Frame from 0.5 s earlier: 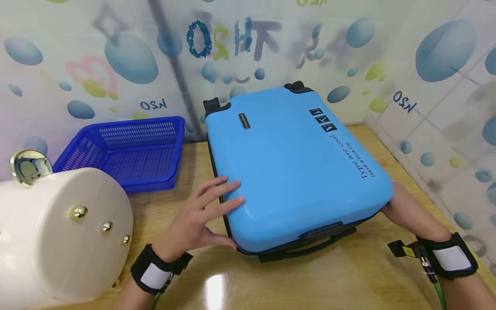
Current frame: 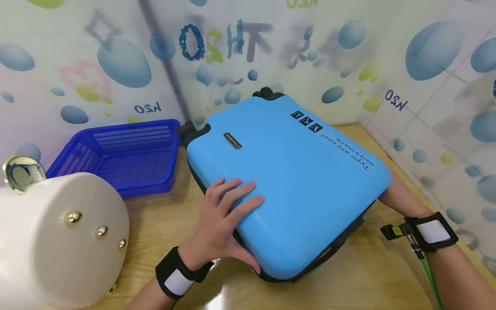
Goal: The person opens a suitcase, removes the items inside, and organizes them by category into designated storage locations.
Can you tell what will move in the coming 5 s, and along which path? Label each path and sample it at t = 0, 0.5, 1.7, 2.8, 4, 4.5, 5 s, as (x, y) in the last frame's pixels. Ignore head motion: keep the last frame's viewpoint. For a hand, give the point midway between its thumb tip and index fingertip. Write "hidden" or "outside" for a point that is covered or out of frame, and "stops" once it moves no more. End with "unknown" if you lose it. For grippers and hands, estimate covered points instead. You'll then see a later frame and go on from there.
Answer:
light blue hard-shell suitcase: (285, 179) (284, 178) (273, 162) (298, 144) (292, 147) stops
left hand: (262, 231) (270, 218) (235, 172) (278, 160) (290, 175) (241, 146) (238, 138)

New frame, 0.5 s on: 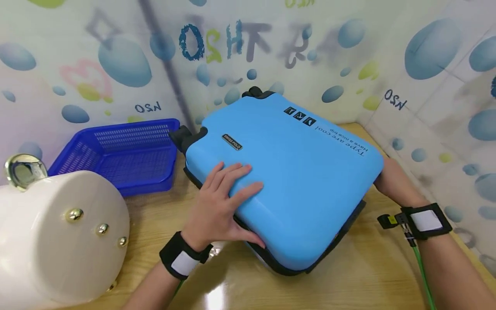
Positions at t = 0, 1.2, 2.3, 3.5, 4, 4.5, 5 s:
light blue hard-shell suitcase: (283, 177) (272, 161) (296, 143) (290, 146) (289, 149) (289, 149) (281, 160)
left hand: (269, 216) (234, 171) (276, 159) (288, 174) (240, 145) (238, 137) (230, 160)
right hand: (375, 172) (352, 166) (360, 200) (349, 177) (355, 173) (350, 182) (342, 200)

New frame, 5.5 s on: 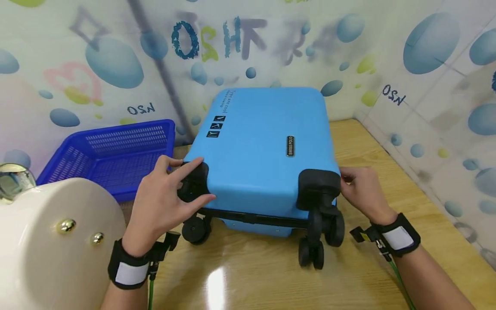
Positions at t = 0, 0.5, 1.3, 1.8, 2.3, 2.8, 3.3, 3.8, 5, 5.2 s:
light blue hard-shell suitcase: (265, 159) (269, 154) (270, 156) (271, 158) (272, 158) (270, 161) (267, 162) (263, 162) (254, 164) (255, 164)
left hand: (214, 179) (237, 169) (234, 170) (235, 172) (234, 173) (252, 195) (319, 237) (308, 235) (276, 245) (265, 249)
right hand: (340, 176) (348, 169) (349, 228) (329, 231) (335, 237) (330, 237) (323, 249) (338, 214) (322, 202) (322, 206)

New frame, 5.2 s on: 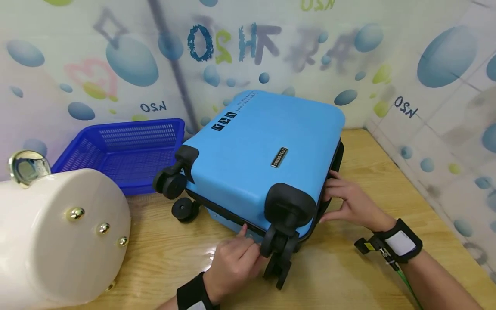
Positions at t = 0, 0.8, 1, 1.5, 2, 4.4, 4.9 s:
light blue hard-shell suitcase: (262, 165) (271, 164) (271, 164) (269, 165) (270, 168) (325, 171) (327, 172)
left hand: (268, 251) (265, 244) (265, 246) (223, 214) (193, 189) (251, 189) (263, 169)
right hand: (328, 213) (328, 203) (327, 201) (331, 207) (330, 212) unknown

